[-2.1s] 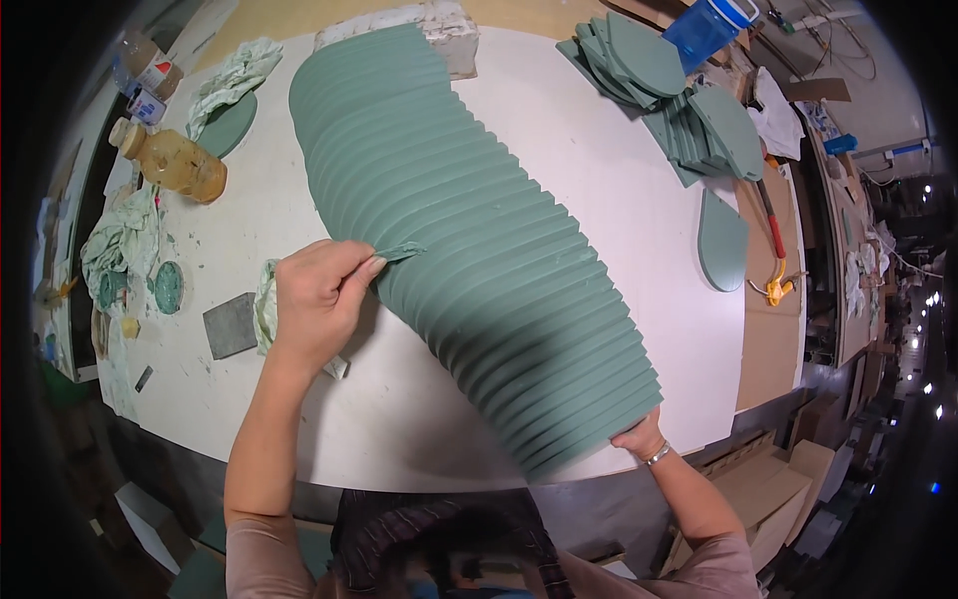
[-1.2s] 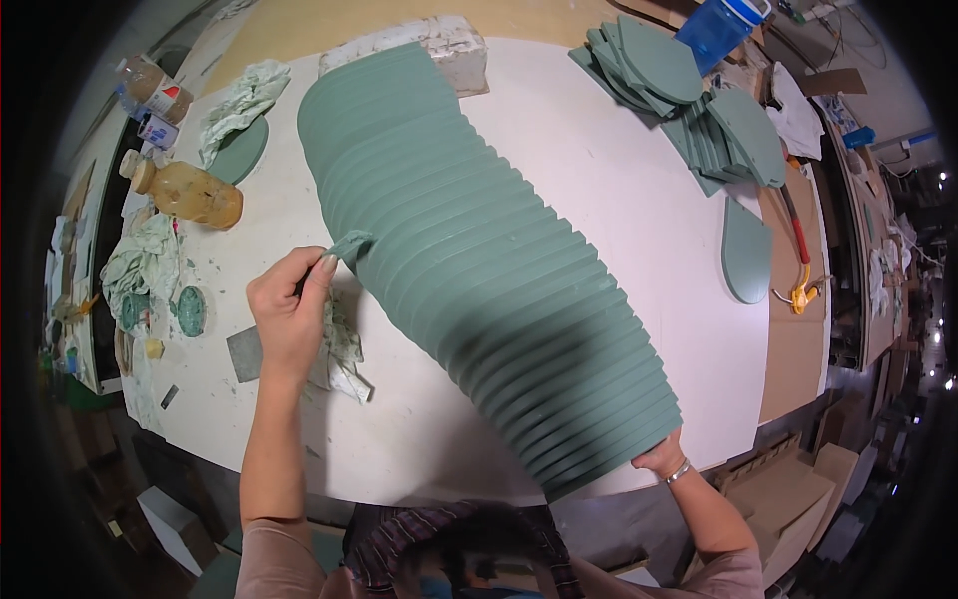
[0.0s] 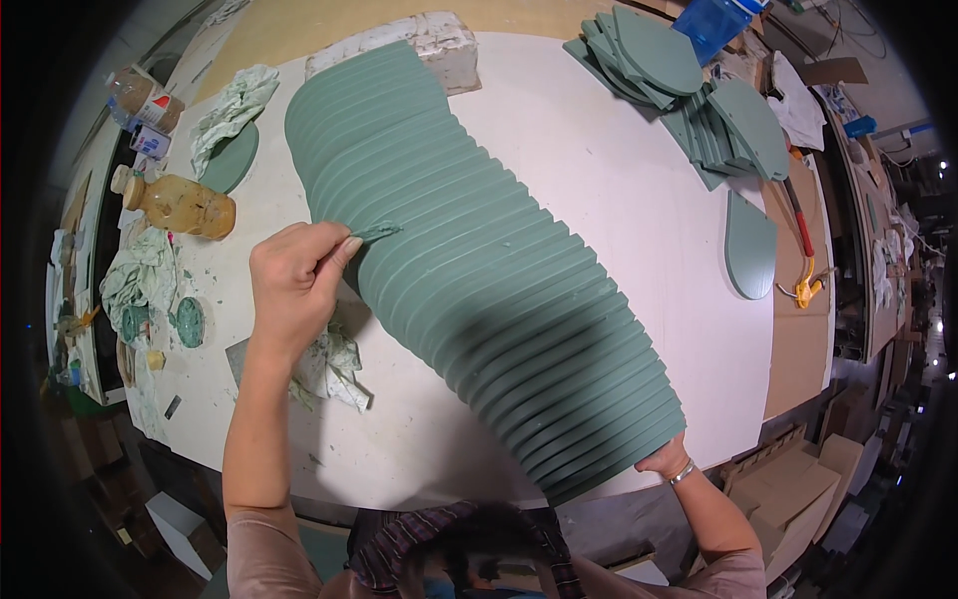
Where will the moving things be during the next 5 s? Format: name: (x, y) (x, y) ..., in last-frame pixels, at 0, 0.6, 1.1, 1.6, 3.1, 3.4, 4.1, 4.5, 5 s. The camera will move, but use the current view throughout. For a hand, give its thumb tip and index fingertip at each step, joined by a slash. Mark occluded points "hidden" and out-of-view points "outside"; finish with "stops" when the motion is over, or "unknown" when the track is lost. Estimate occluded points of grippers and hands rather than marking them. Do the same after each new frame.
small green-coated scraper: (376, 234) (381, 246) (409, 221) (425, 211) (436, 213) (431, 211) (404, 225) (398, 209) (476, 188)
left hand: (351, 239)/(342, 241) (355, 249)/(345, 250) (385, 227)/(372, 228) (398, 214)/(382, 215) (407, 211)/(387, 212) (403, 213)/(383, 210) (377, 229)/(361, 227) (373, 212)/(357, 219) (448, 184)/(424, 184)
right hand: (626, 471)/(650, 388) (628, 472)/(651, 389) (621, 474)/(645, 391) (621, 469)/(631, 406) stops

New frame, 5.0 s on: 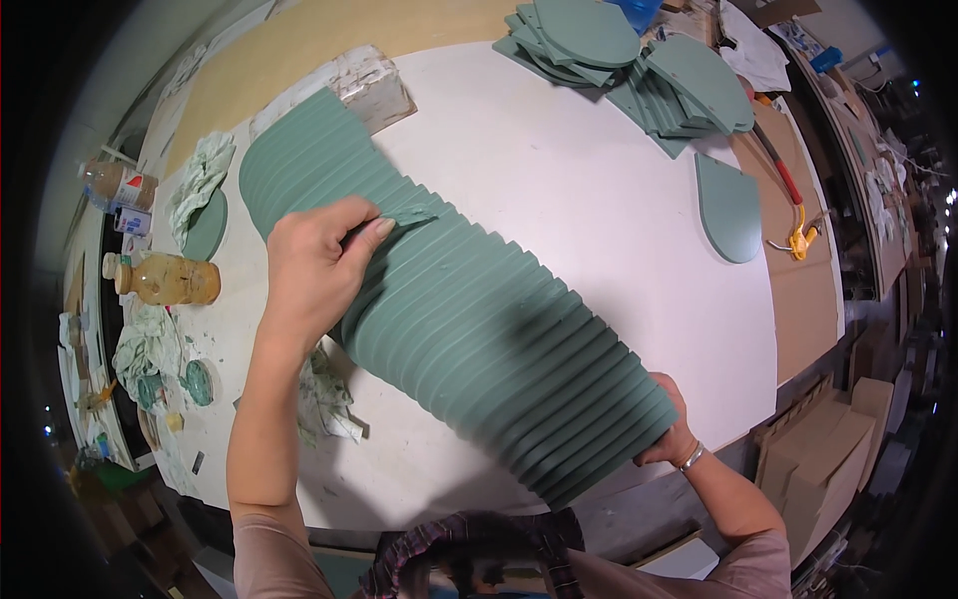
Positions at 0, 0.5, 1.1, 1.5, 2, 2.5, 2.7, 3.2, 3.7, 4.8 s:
small green-coated scraper: (410, 217) (402, 191) (400, 181) (353, 169) (372, 156) (378, 163) (381, 172) (368, 169) (321, 225) (324, 214)
left hand: (381, 221)/(362, 225) (374, 196)/(357, 208) (374, 187)/(360, 190) (326, 172)/(319, 184) (354, 163)/(342, 162) (356, 169)/(341, 169) (360, 176)/(345, 177) (347, 174)/(332, 180) (302, 229)/(293, 238) (304, 219)/(293, 224)

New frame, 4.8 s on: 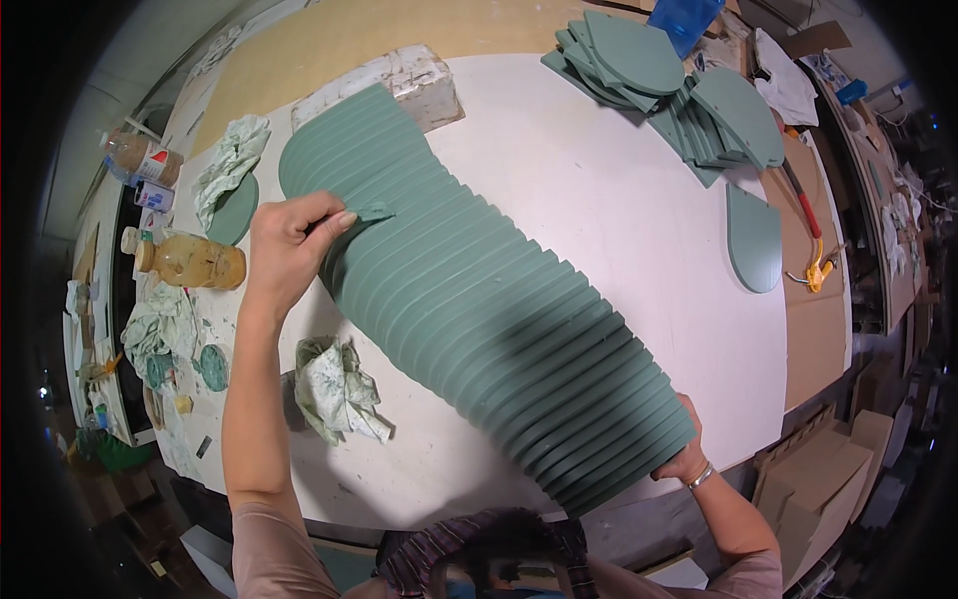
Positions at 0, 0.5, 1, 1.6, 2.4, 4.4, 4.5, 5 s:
small green-coated scraper: (370, 213) (365, 206) (334, 243) (330, 316) (321, 239) (358, 224) (356, 225) (352, 216)
left hand: (349, 215)/(336, 219) (339, 210)/(327, 218) (311, 248)/(307, 263) (323, 332)/(329, 327) (305, 252)/(309, 261) (337, 226)/(323, 229) (336, 227)/(322, 230) (330, 221)/(318, 225)
right hand: (640, 474)/(646, 415) (638, 473)/(647, 414) (647, 479)/(660, 397) (655, 469)/(672, 408) (652, 479)/(670, 415) (646, 485)/(659, 421) stops

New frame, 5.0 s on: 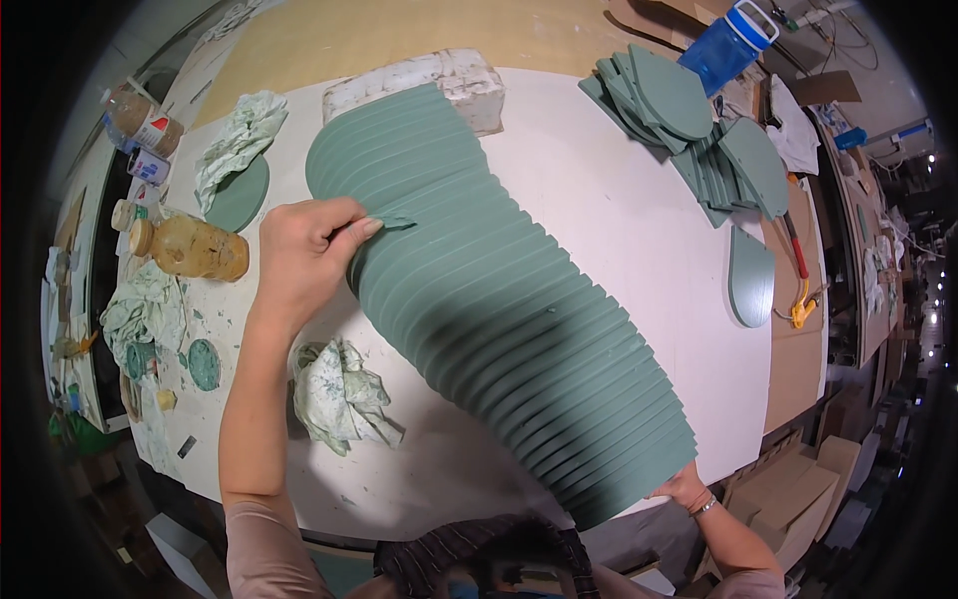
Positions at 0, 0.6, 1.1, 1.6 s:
small green-coated scraper: (395, 223) (399, 227) (468, 198) (406, 178)
left hand: (371, 225)/(355, 227) (375, 225)/(358, 226) (444, 193)/(426, 190) (382, 179)/(365, 186)

